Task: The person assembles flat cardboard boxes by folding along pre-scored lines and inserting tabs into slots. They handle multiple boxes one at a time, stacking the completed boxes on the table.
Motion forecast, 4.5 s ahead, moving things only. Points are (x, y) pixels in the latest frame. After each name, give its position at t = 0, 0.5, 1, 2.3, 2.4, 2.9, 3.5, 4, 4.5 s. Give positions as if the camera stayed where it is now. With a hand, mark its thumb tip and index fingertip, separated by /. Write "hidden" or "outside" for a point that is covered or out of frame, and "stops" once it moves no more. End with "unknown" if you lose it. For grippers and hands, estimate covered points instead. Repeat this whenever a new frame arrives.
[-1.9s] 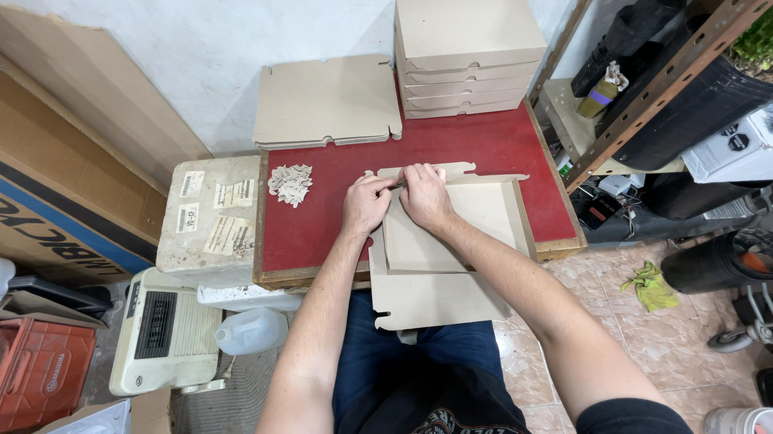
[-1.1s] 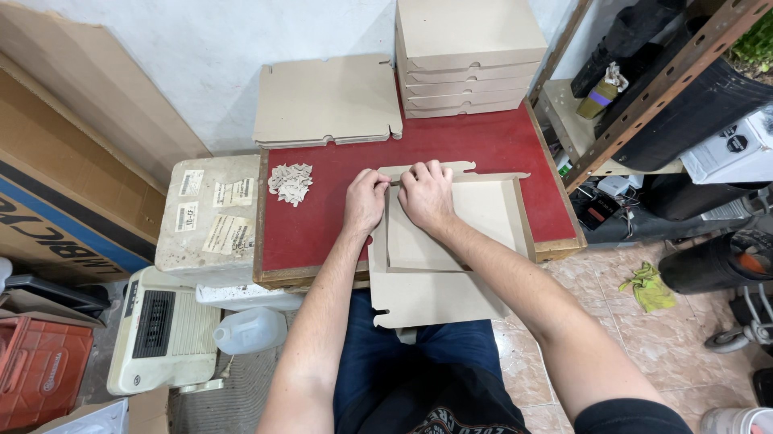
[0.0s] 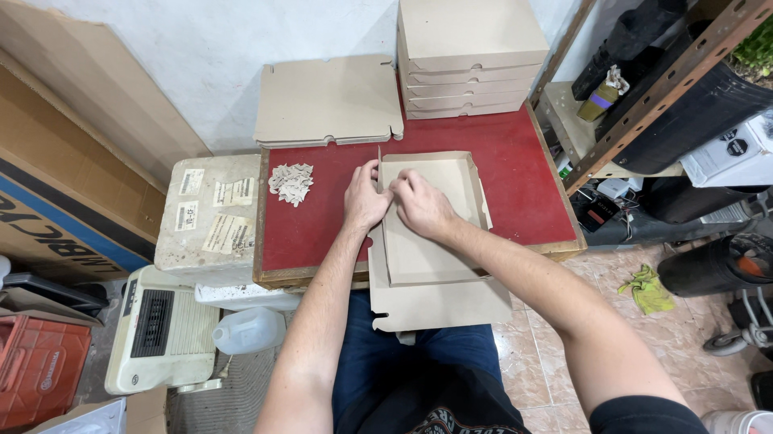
brown cardboard box tray: (435, 219) (449, 230) (449, 229) (454, 227) (453, 227) (462, 221) (507, 152) stops
die-cut cardboard box blank: (437, 298) (437, 298) (437, 298) (437, 298) (437, 298) (437, 298) (404, 266) (383, 263) (395, 280)
left hand: (389, 190)/(377, 162) (383, 189)/(377, 166) (380, 185)/(385, 176) (385, 184)/(388, 170) (382, 181)/(391, 174) (381, 181)/(381, 181) (388, 187)/(378, 180) (392, 212)/(390, 194) (385, 231)/(377, 202)
right hand: (400, 200)/(395, 188) (396, 179)/(400, 177) (400, 180)/(399, 176) (399, 182)/(402, 177) (399, 180)/(403, 177) (388, 178)/(401, 180) (427, 189)/(425, 177) (406, 208)/(403, 191) (392, 229)/(388, 206)

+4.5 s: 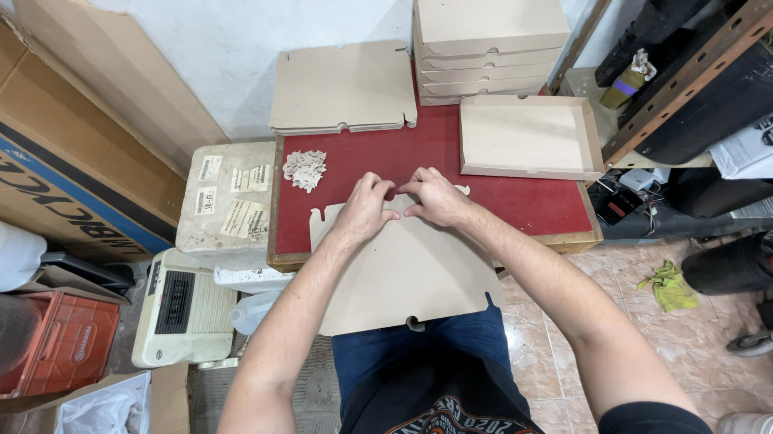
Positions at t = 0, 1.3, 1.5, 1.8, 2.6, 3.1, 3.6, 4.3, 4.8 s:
die-cut cardboard box blank: (405, 259) (404, 258) (392, 255) (389, 275) (434, 276) (440, 282) (442, 281) (434, 240) (428, 238)
left hand: (399, 217)/(391, 188) (360, 227)/(368, 208) (350, 229)/(345, 225) (374, 218)/(369, 188) (387, 207)/(389, 188) (386, 210)/(386, 212) (386, 225)/(383, 222) (361, 221)/(359, 229) (387, 191)/(387, 193)
right hand: (406, 215)/(403, 192) (471, 209)/(462, 193) (450, 216)/(468, 185) (419, 210)/(414, 184) (403, 204)/(399, 187) (408, 203)/(411, 205) (446, 197)/(447, 195) (424, 208)/(428, 179) (409, 197)/(407, 194)

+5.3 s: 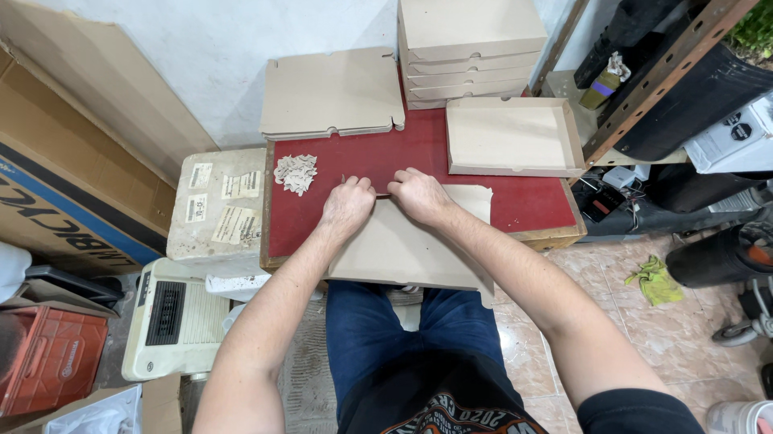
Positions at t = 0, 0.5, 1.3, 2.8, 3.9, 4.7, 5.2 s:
die-cut cardboard box blank: (413, 236) (415, 240) (418, 242) (411, 247) (414, 247) (396, 256) (406, 261)
left hand: (365, 195)/(366, 197) (368, 205)/(367, 204) (366, 204)/(366, 199) (344, 208)/(347, 204) (293, 168)/(294, 165) (376, 198)/(376, 172) (373, 204)/(374, 184)
right hand: (395, 195)/(397, 196) (418, 199)/(421, 203) (480, 203)/(474, 201) (405, 198)/(408, 199) (397, 211)/(395, 208) (347, 266)/(353, 266) (390, 202)/(386, 180)

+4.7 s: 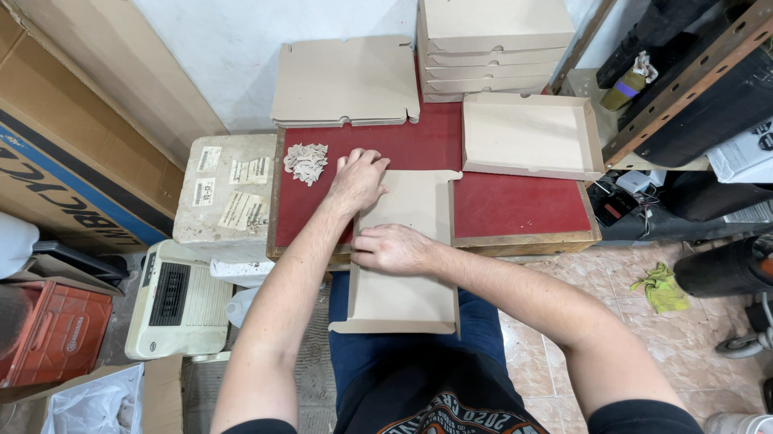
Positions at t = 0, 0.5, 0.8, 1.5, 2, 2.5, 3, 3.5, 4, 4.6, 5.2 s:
die-cut cardboard box blank: (405, 250) (414, 255) (414, 260) (418, 261) (430, 244) (443, 236) stops
left hand: (387, 190)/(387, 163) (383, 196)/(385, 175) (373, 194)/(372, 189) (376, 202)/(379, 192) (378, 212)/(367, 207) (369, 187)/(376, 176) (372, 187)/(381, 179) (376, 189)/(386, 178) (373, 190)/(378, 182) stops
right hand: (355, 258)/(361, 258) (400, 194)/(397, 172) (408, 185)/(405, 186) (439, 188)/(437, 184) (438, 195)/(434, 185) (395, 187)/(392, 181) (395, 190)/(391, 187) stops

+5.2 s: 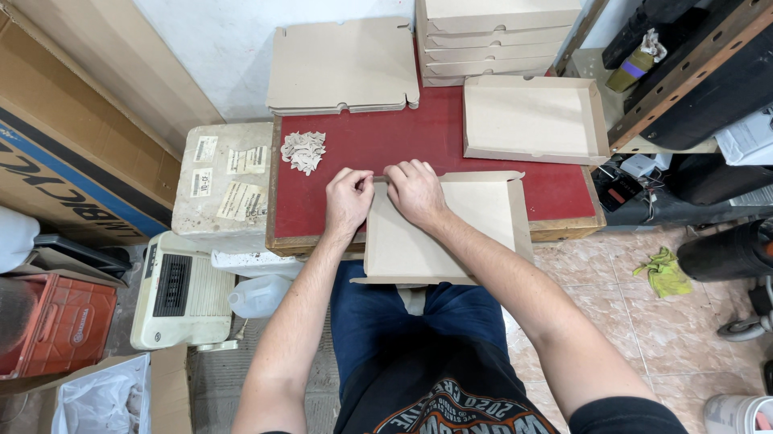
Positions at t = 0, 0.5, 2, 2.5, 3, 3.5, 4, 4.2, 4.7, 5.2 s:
die-cut cardboard box blank: (446, 228) (444, 228) (440, 231) (440, 231) (443, 229) (444, 231) (444, 231) (442, 231) (420, 228) (409, 237)
left hand: (368, 177)/(372, 172) (369, 177)/(371, 173) (367, 179)/(373, 179) (367, 179)/(372, 180) (376, 181)/(376, 181) (371, 185)/(371, 180) (370, 180)/(371, 176) (369, 180)/(372, 179) (351, 181)/(355, 183) (350, 195)/(353, 197)
right hand: (391, 179)/(389, 178) (392, 178)/(391, 177) (390, 180)/(388, 180) (391, 180)/(389, 179) (393, 178)/(390, 174) (383, 182)/(390, 182) (385, 184)/(390, 184) (386, 183)/(390, 183) (418, 178)/(421, 180) (433, 173)/(438, 177)

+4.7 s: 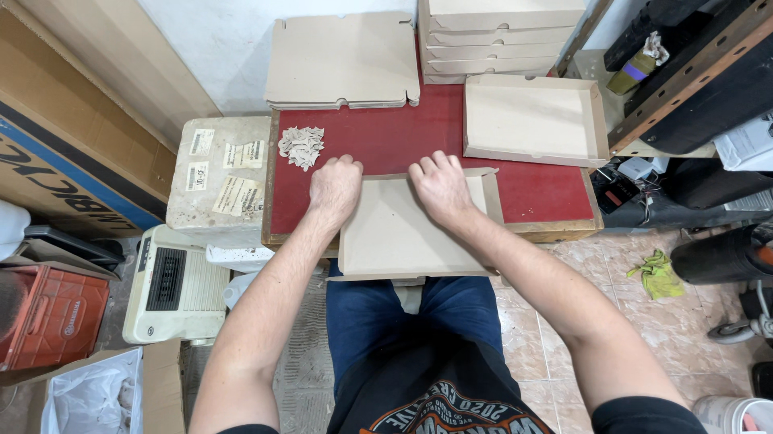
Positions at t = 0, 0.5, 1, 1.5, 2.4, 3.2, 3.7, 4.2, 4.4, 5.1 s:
die-cut cardboard box blank: (418, 225) (407, 234) (406, 255) (427, 246) (427, 246) (427, 247) (427, 247) (431, 248) (431, 250) (419, 258)
left hand: (349, 178)/(353, 180) (348, 192)/(351, 193) (372, 188)/(369, 178) (375, 173)/(381, 162) (379, 170)/(385, 160) (382, 169)/(387, 158) (384, 169)/(389, 159) (383, 179)/(387, 166) (380, 180)/(387, 168) (375, 191)/(374, 186)
right hand: (417, 176)/(420, 177) (432, 170)/(436, 175) (383, 180)/(399, 148) (397, 173)/(392, 168) (404, 176)/(395, 163) (407, 172)/(396, 162) (404, 174)/(394, 161) (396, 179)/(392, 174) (393, 179)/(393, 176) (393, 178)/(397, 181)

